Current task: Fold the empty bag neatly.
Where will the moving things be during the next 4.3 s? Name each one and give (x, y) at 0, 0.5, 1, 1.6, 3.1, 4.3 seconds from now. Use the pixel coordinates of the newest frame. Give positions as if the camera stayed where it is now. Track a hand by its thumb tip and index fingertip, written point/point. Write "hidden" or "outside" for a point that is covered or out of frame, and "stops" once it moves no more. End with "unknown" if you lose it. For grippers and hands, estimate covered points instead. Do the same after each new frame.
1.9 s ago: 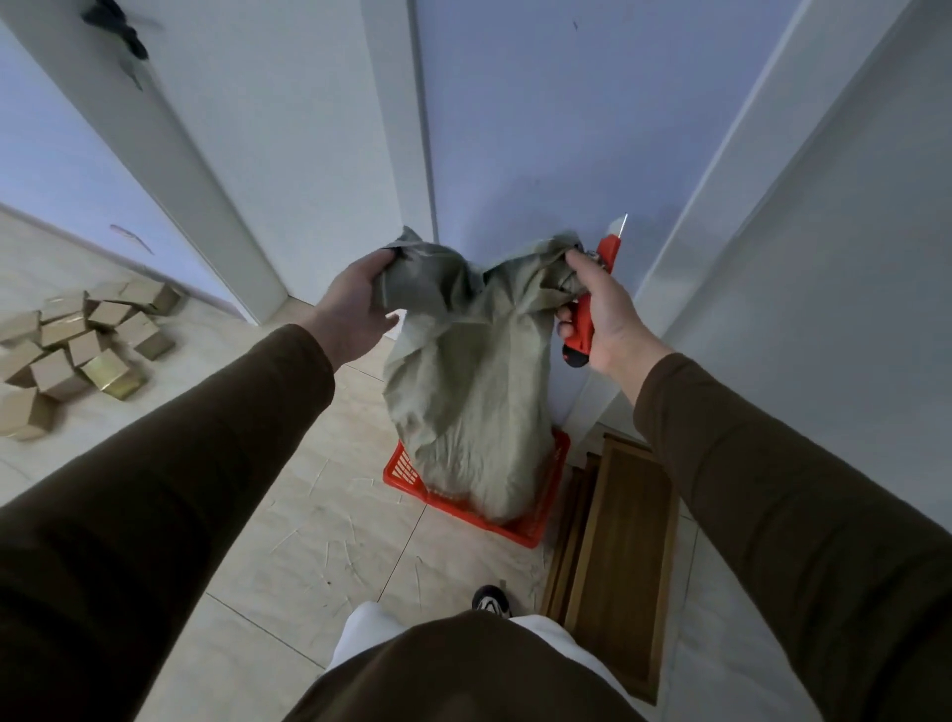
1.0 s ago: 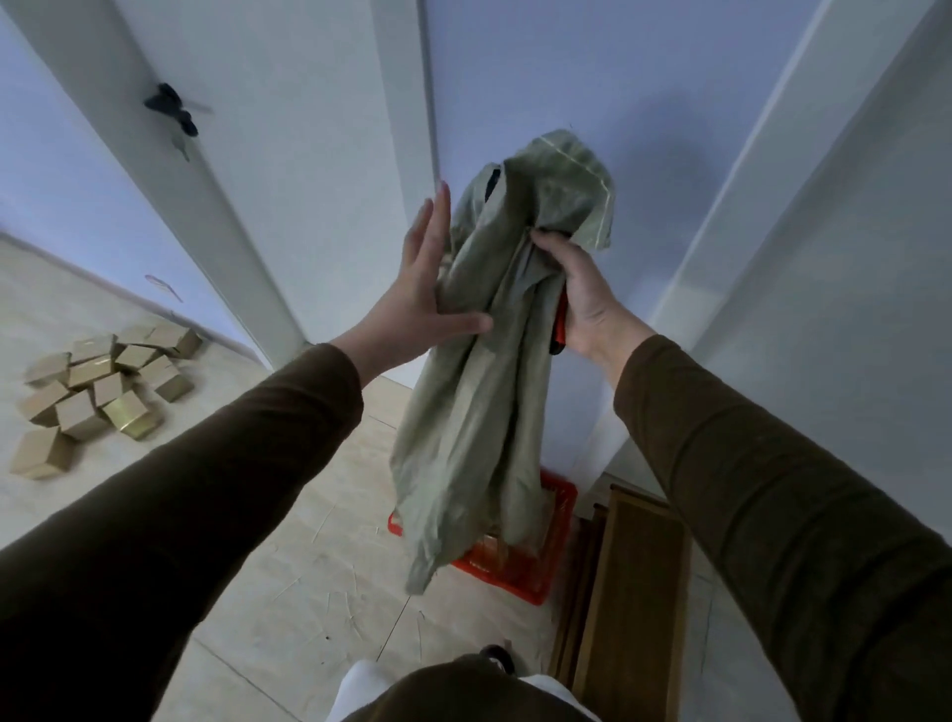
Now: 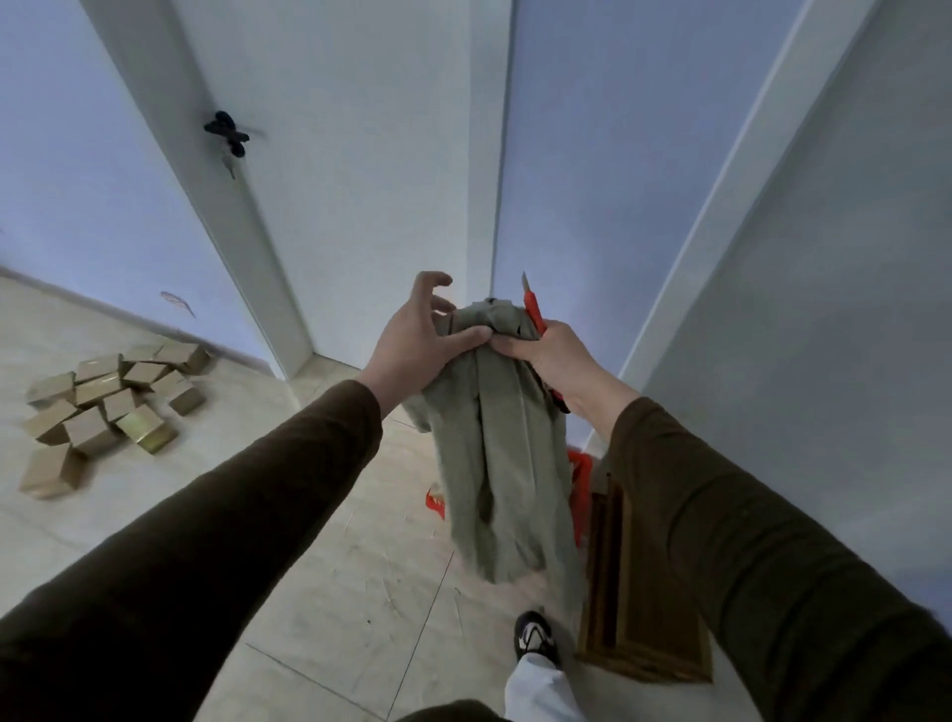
gray-green woven bag: (503, 439) (452, 602) (500, 585) (494, 485) (519, 471) (516, 465)
red utility knife: (538, 327) (552, 399) (545, 455) (557, 466) (577, 489) (571, 508)
left hand: (488, 334)/(455, 291) (462, 440)/(451, 405) (462, 411)/(504, 434) (528, 443)/(480, 426) (504, 442)/(520, 444) (478, 442)/(466, 441)
right hand: (487, 339)/(494, 332) (493, 379)/(506, 390) (506, 434)/(491, 437) (541, 428)/(522, 431) (552, 468)/(513, 475) (559, 455)/(545, 441)

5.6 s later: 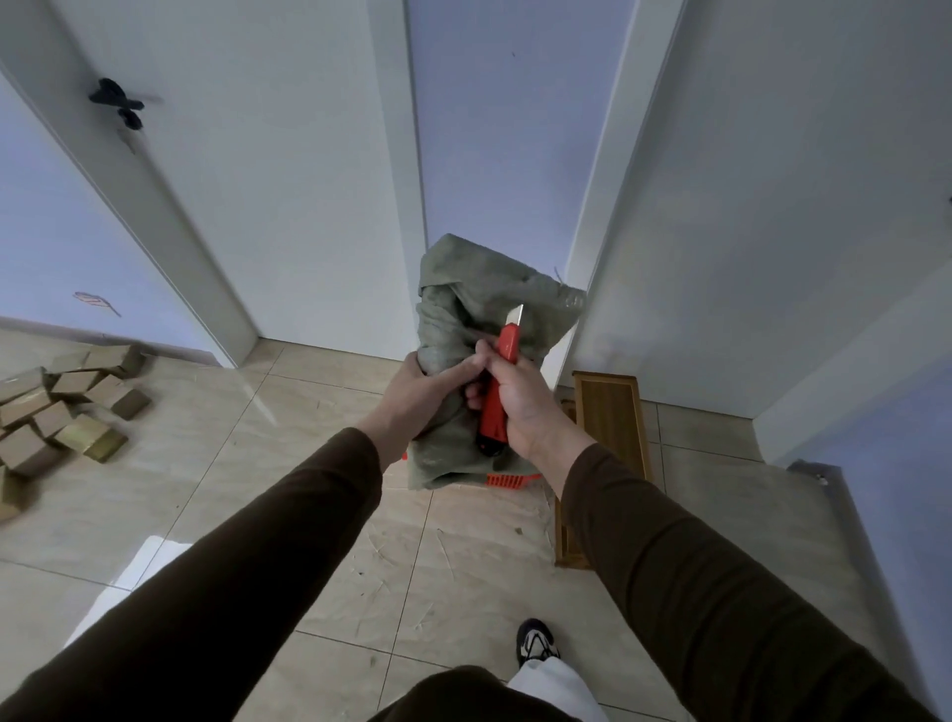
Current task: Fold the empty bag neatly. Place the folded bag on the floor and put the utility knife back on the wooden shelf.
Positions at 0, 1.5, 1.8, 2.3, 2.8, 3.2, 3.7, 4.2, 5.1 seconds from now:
gray-green woven bag: (469, 350) outside outside outside outside outside outside outside outside
red utility knife: (501, 380) outside outside outside outside outside outside outside outside
left hand: (484, 355)/(471, 379) outside outside outside outside outside/(905, 702) outside/(897, 703) outside/(902, 690) outside
right hand: (479, 344)/(467, 340) outside outside outside outside outside outside outside outside

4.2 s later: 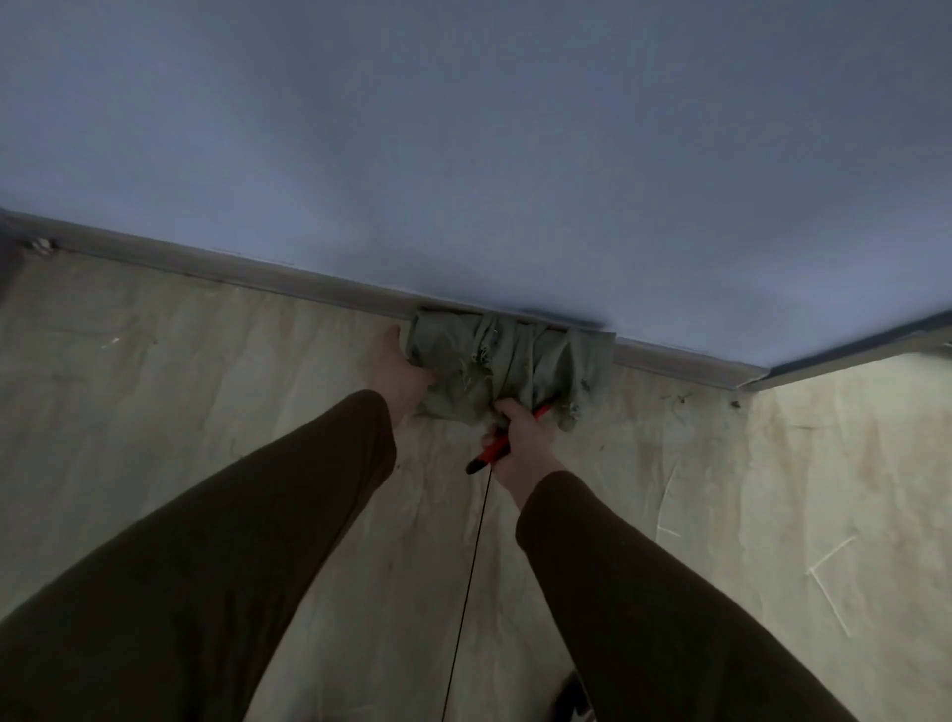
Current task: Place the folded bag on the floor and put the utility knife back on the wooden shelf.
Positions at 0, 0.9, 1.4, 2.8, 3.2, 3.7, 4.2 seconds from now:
red utility knife: (506, 441) (501, 536) hidden hidden hidden hidden hidden
left hand: (444, 373)/(394, 330) (209, 548)/(218, 484) unknown
right hand: (489, 409)/(496, 412) (466, 460)/(466, 455) unknown

